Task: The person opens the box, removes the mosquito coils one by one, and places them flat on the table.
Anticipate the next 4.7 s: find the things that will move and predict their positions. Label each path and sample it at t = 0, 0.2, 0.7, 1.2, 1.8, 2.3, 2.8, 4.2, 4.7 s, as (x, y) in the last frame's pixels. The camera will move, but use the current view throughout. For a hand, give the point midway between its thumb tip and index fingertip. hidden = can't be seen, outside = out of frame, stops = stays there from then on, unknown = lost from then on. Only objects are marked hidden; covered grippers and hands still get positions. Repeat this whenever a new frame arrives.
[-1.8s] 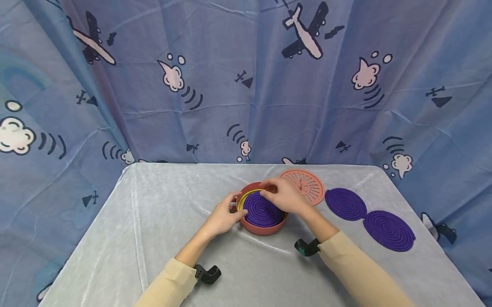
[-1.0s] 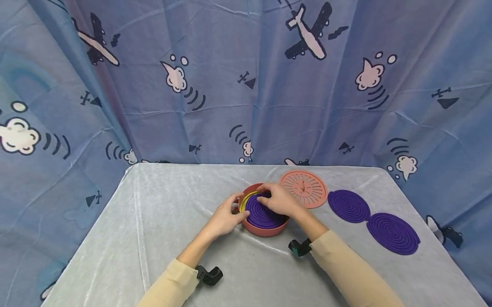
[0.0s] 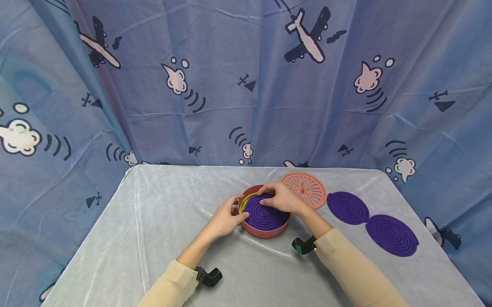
purple mosquito coil: (265, 212) (265, 212) (267, 208) (279, 204) (304, 214) (326, 225) (345, 236) (349, 244) (349, 244)
right hand: (267, 197) (268, 198) (273, 192) (285, 187) (309, 196) (332, 207) (349, 218) (356, 220) (339, 213)

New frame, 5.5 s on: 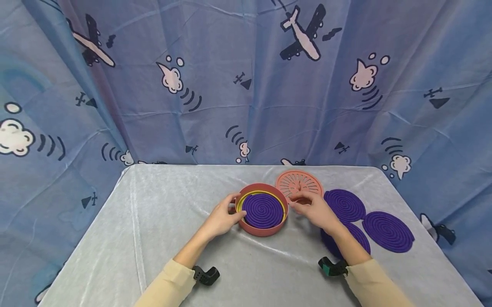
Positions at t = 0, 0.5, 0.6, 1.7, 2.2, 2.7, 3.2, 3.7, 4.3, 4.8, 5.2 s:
left hand: (252, 202) (252, 202) (252, 202) (252, 192) (266, 183) (271, 187) (271, 191) stops

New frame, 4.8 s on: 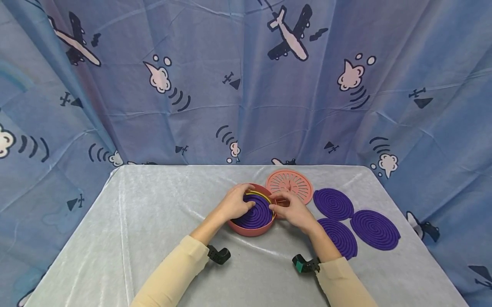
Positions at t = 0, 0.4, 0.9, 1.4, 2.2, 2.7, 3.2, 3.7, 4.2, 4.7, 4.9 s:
purple mosquito coil: (252, 211) (252, 209) (251, 210) (250, 208) (229, 191) (197, 188) (164, 194) (154, 203) stops
left hand: (264, 196) (261, 194) (261, 195) (260, 193) (237, 175) (203, 173) (169, 180) (158, 189) (158, 192) (164, 189) (174, 185)

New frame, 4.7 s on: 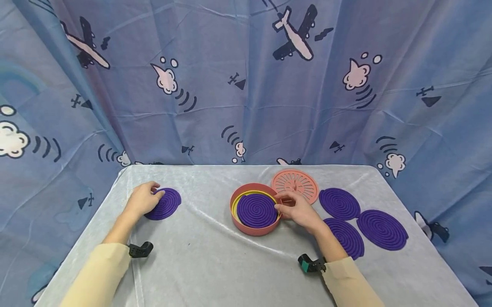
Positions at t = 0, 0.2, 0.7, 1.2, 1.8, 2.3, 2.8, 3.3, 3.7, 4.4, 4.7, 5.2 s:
left hand: (171, 188) (180, 185) (205, 181) (232, 178) (260, 181) (270, 186) (273, 191) (273, 193) (273, 195) (270, 194) (269, 193) (268, 188)

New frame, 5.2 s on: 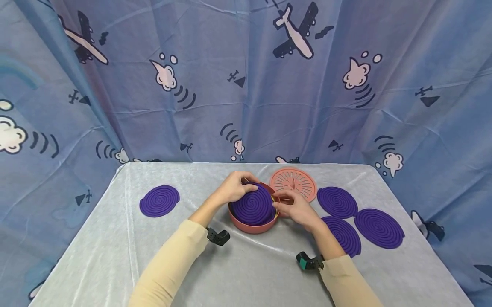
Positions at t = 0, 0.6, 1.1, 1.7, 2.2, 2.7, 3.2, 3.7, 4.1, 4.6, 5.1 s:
purple mosquito coil: (252, 204) (239, 195) (216, 193) (199, 192) (199, 195) stops
left hand: (266, 186) (253, 177) (228, 174) (207, 175) (206, 180) (208, 183) (218, 180) (238, 181) (251, 182) (265, 186) (269, 190)

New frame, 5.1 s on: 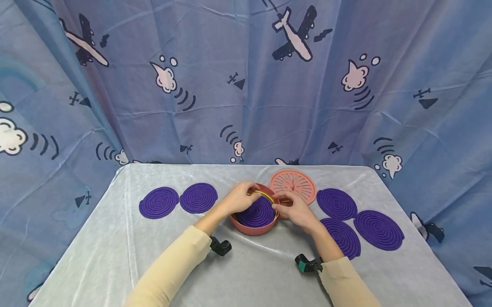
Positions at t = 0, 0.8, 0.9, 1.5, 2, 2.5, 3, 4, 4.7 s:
purple mosquito coil: (254, 211) (254, 211) (254, 211) (253, 211) (253, 209) (252, 208) (252, 207) (233, 198) (193, 209)
left hand: (268, 192) (270, 194) (269, 194) (269, 194) (269, 195) (266, 193) (266, 190) (243, 178) (203, 190)

